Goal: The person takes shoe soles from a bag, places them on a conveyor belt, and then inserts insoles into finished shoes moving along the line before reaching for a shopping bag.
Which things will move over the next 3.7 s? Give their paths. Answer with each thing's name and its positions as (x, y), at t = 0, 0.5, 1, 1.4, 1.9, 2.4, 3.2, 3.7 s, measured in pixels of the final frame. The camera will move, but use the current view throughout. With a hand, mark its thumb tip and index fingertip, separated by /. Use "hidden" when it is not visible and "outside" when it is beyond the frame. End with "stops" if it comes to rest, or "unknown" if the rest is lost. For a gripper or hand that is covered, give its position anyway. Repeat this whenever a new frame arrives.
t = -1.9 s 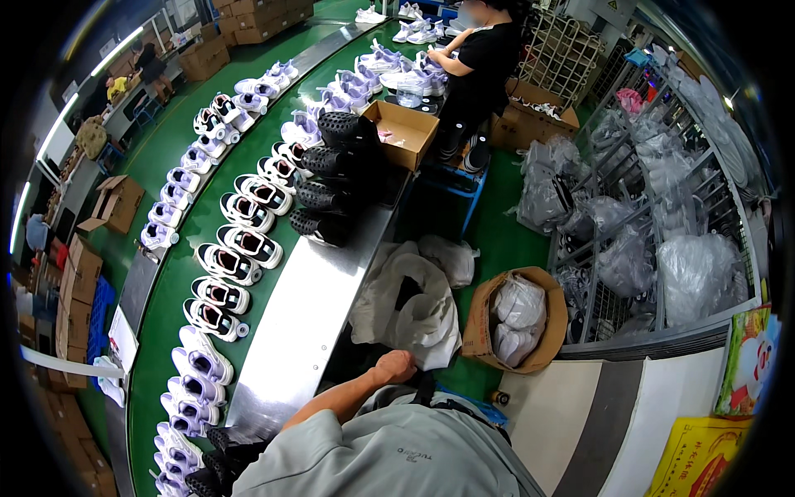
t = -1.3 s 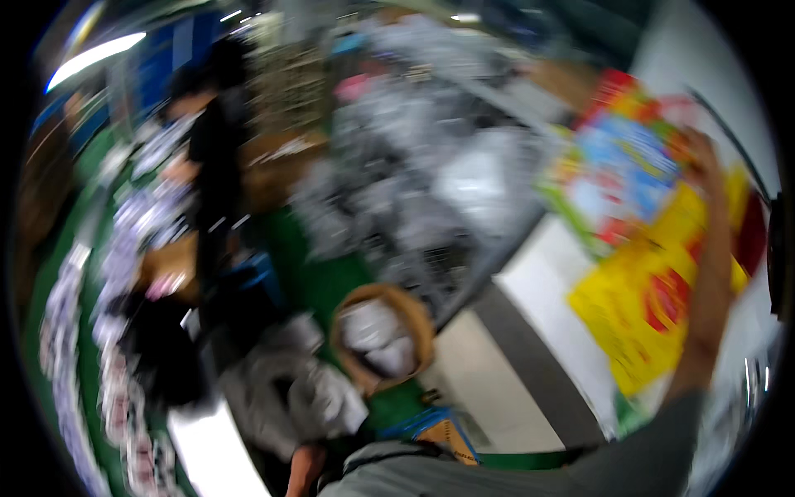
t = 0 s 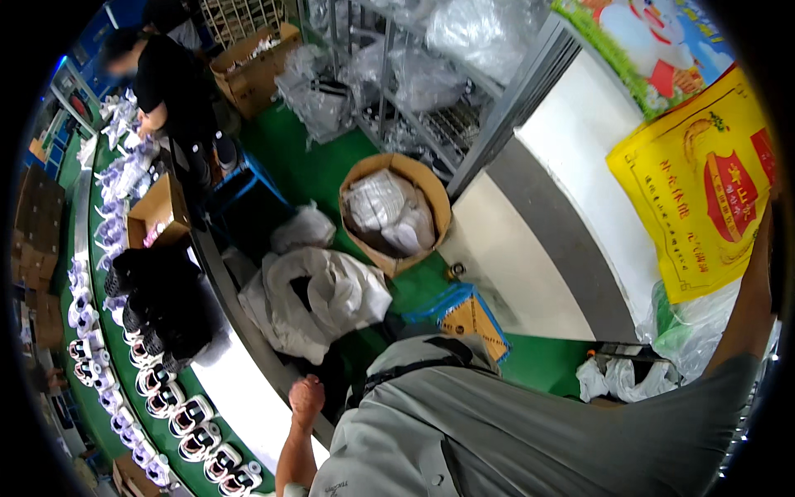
left hand: (319, 385)/(316, 382) (301, 410)/(285, 400) (322, 436)/(295, 420) (322, 424)/(290, 411) (328, 414)/(294, 405) (317, 408)/(289, 397) (318, 400)/(292, 390) (325, 405)/(296, 394)

